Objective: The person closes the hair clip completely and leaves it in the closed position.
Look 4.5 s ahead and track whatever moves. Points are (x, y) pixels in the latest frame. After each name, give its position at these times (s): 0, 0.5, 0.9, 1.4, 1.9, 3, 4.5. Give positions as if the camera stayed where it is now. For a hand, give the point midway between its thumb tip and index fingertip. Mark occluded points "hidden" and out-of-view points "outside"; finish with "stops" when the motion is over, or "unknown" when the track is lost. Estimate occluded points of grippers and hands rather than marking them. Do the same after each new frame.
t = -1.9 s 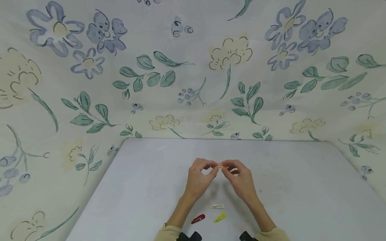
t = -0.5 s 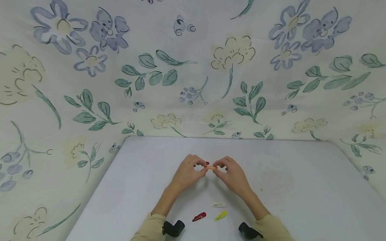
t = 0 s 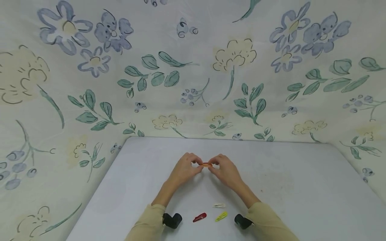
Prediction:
left hand: (193, 165) (192, 167) (191, 168) (190, 169) (191, 169) (192, 171) (206, 197)
right hand: (199, 165) (199, 167) (198, 168) (197, 170) (198, 169) (206, 168) (216, 192)

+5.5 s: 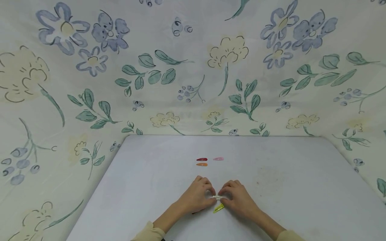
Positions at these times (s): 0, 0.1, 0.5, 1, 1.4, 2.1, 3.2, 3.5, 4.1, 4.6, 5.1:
white hair clip: (218, 197) (218, 197) (218, 198) (217, 197) (218, 193) (218, 181) (220, 165) (220, 162) stops
left hand: (205, 197) (205, 197) (205, 196) (204, 194) (205, 191) (206, 179) (208, 164) stops
right hand: (210, 196) (210, 197) (210, 197) (210, 197) (211, 193) (212, 180) (213, 164) (213, 162) stops

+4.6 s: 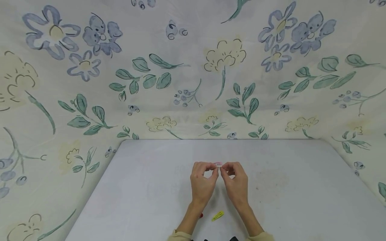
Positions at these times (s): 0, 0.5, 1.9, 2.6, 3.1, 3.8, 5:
white hair clip: (219, 167) (219, 167) (217, 166) (215, 163) (216, 159) (216, 164) (217, 168)
left hand: (206, 167) (206, 167) (205, 166) (202, 163) (202, 159) (204, 164) (203, 167)
right hand: (213, 166) (211, 166) (209, 165) (207, 163) (208, 159) (209, 164) (210, 167)

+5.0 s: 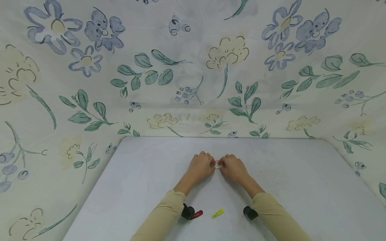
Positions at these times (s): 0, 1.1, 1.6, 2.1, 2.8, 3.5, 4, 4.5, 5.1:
left hand: (204, 165) (196, 164) (185, 174) (181, 202) (183, 216) (185, 216) (184, 216) (183, 216) (181, 207)
right hand: (210, 165) (210, 164) (202, 174) (195, 190) (192, 208) (190, 212) (190, 213) (191, 213) (190, 209)

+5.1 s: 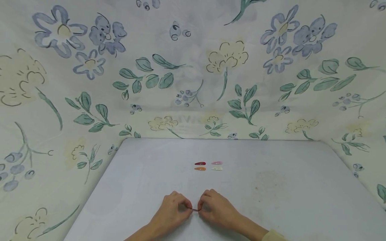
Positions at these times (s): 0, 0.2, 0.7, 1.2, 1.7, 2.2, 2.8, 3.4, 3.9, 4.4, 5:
dark red hair clip: (195, 210) (194, 209) (199, 199) (205, 184) (215, 169) (219, 164) stops
left hand: (182, 208) (182, 206) (186, 197) (193, 184) (202, 170) (206, 164) stops
right hand: (191, 209) (190, 209) (192, 198) (198, 184) (207, 169) (211, 163) stops

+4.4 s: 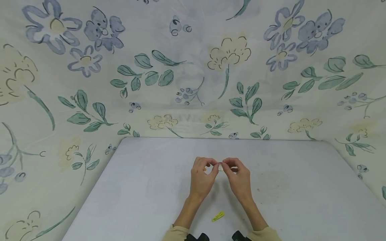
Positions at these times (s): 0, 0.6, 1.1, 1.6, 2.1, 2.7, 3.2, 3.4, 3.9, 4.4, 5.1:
dark red hair clip: (220, 163) (218, 163) (218, 163) (213, 162) (204, 163) (200, 170) (200, 172) (200, 173) stops
left hand: (207, 162) (206, 164) (205, 163) (200, 163) (192, 164) (187, 170) stops
right hand: (213, 162) (211, 162) (210, 164) (204, 161) (196, 163) (192, 169) (192, 172) (192, 173) (192, 175) (192, 174) (197, 173)

